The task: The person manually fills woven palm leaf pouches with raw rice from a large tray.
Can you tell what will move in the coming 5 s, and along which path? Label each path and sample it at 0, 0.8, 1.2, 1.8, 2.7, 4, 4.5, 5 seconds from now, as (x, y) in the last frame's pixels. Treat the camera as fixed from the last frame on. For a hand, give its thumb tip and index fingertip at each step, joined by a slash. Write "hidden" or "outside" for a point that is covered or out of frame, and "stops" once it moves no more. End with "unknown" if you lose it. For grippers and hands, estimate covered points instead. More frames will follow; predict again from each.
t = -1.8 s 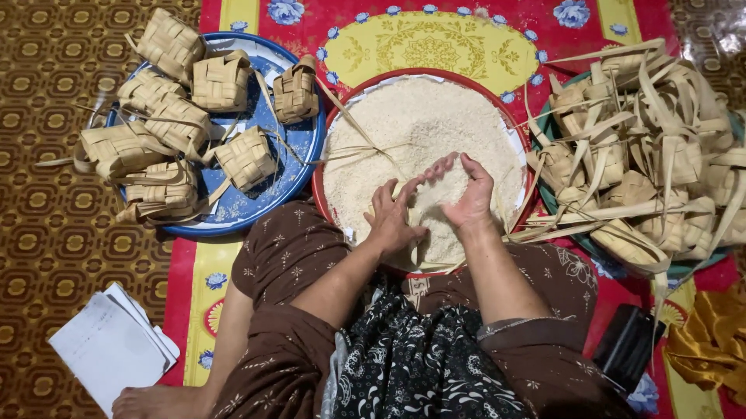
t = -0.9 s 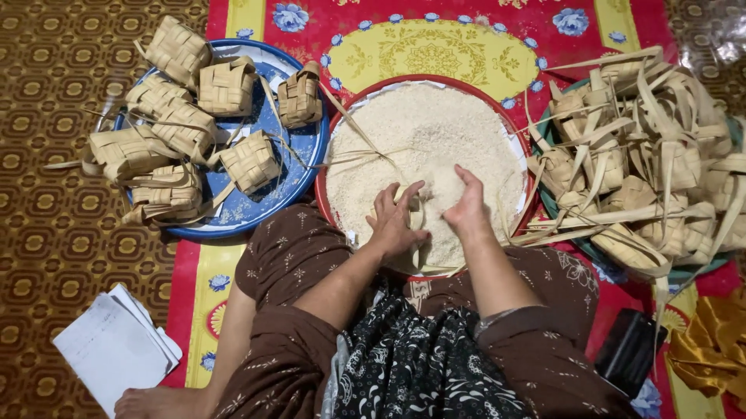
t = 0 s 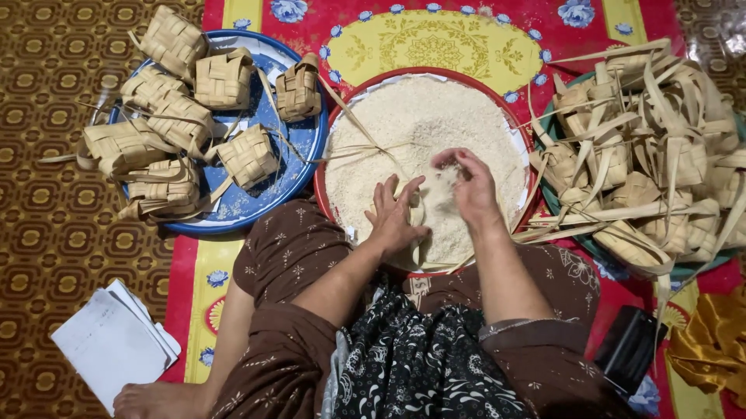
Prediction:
right hand: (461, 153)/(447, 151) (475, 164)/(459, 169) (461, 157)/(446, 169) (450, 164)/(449, 156) (463, 156)/(447, 164) (463, 160)/(444, 164) (448, 162)/(431, 167) (439, 175)/(437, 178)

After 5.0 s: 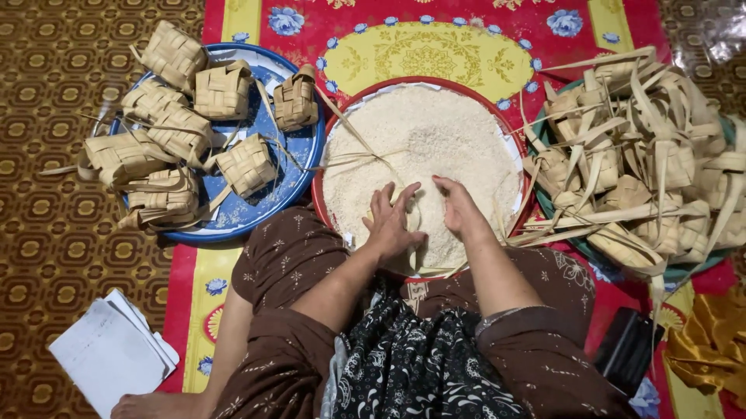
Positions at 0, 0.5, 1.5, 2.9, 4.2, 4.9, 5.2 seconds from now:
right hand: (436, 177)/(435, 180) (450, 165)/(439, 167) (424, 182)/(421, 178) (442, 183)/(445, 175) (450, 162)/(434, 165) (442, 173)/(433, 175) (456, 164)/(443, 162)

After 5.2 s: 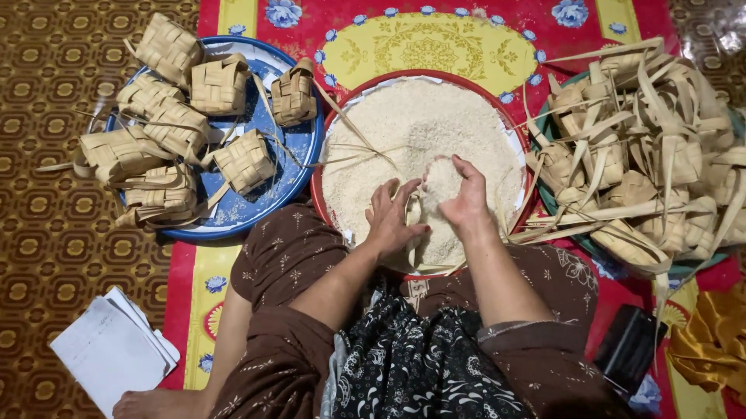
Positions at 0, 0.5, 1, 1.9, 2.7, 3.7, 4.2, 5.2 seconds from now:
right hand: (458, 161)/(445, 159) (449, 157)/(432, 158) (450, 156)/(433, 158) (446, 158)/(431, 159) (439, 157)/(428, 159) (439, 170)/(439, 164) (452, 153)/(439, 153) (389, 224)/(395, 208)

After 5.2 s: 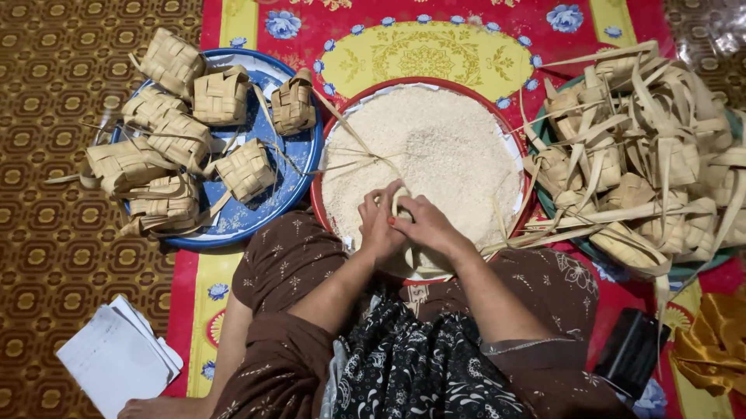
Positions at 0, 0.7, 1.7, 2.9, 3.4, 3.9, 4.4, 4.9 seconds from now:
woven palm leaf pouch: (400, 209) (405, 191) (424, 202) (421, 199) (407, 199) (404, 203) (403, 204) (408, 200)
left hand: (414, 225)/(401, 184) (425, 210)/(380, 168) (445, 230)/(429, 175) (433, 228)/(411, 172) (416, 228)/(403, 184) (399, 189)/(397, 172) (396, 184)/(400, 177) (397, 184)/(404, 177)
right hand: (385, 227)/(392, 211) (418, 188)/(421, 168) (436, 187)/(424, 186) (436, 172)/(439, 163) (398, 203)/(401, 176) (417, 203)/(415, 164) (415, 210)/(420, 204) (425, 200)/(426, 183)

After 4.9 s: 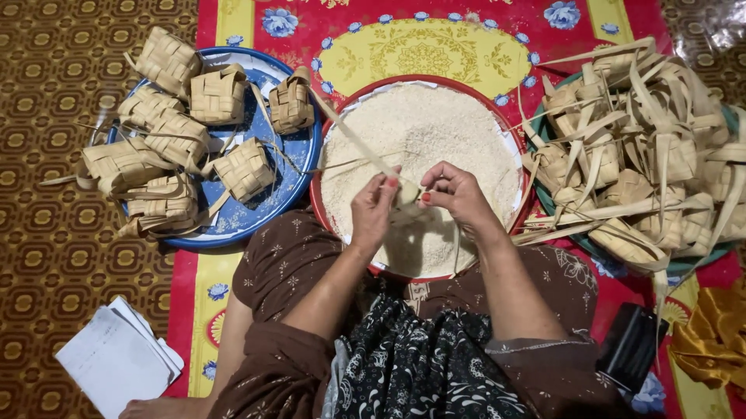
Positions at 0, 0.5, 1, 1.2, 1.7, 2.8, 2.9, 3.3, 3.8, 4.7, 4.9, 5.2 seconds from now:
woven palm leaf pouch: (406, 198) (410, 207) (411, 207) (411, 205) (423, 215) (706, 135) (698, 132) hidden hidden hidden hidden hidden
left hand: (395, 182)/(401, 175) (408, 199)/(412, 181) (405, 197)/(415, 181) (409, 196)/(415, 184) (413, 202)/(411, 179) (414, 194)/(411, 176) (412, 194)/(411, 174) (360, 183)/(346, 166) (369, 188)/(342, 173) (346, 172)/(342, 158) (339, 171)/(337, 158) (335, 167)/(331, 156)
right hand: (422, 197)/(423, 181) (411, 196)/(414, 180) (428, 181)/(427, 165) (398, 210)/(395, 180) (416, 194)/(414, 196) (663, 124)/(696, 111) (580, 125)/(607, 112) (491, 169)/(510, 158) (429, 175)/(451, 148) (343, 236)/(350, 206) (400, 195)/(404, 164) (337, 262)/(353, 279)

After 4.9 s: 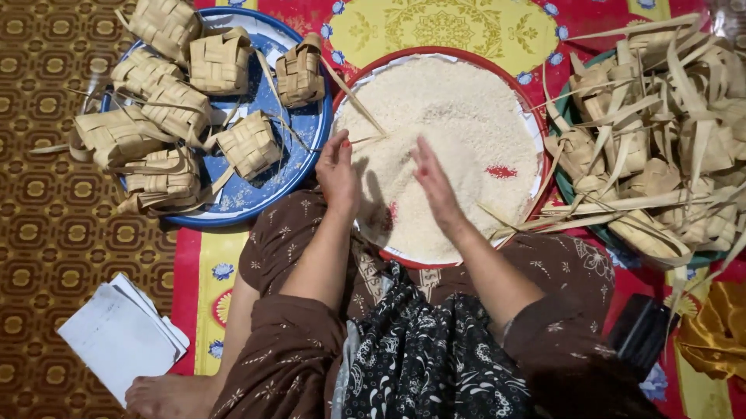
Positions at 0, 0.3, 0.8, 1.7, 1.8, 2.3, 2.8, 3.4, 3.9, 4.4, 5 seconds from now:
woven palm leaf pouch: (162, 178) (162, 178) (162, 178) (162, 178) (162, 178) (162, 178) (162, 178) (162, 178) (207, 181) (422, 178) (428, 172)
left hand: (351, 144)/(349, 130) (346, 140)/(343, 127) (350, 147)/(347, 136) (369, 154)/(364, 139) (368, 154)/(363, 138) (356, 150)/(349, 135) (260, 136)/(219, 129) (212, 188)/(146, 164) (213, 192)/(185, 181) (388, 178)/(367, 139) (447, 186)/(404, 133)
right hand: (416, 172)/(420, 138) (348, 240)/(363, 257) (399, 162)/(399, 134) (433, 194)/(427, 163) (408, 225)/(399, 204) (413, 187)/(407, 160) (413, 200)/(407, 186) (406, 198)/(402, 189) (412, 196)/(404, 187) (461, 166)/(472, 126) (443, 173)/(424, 184)

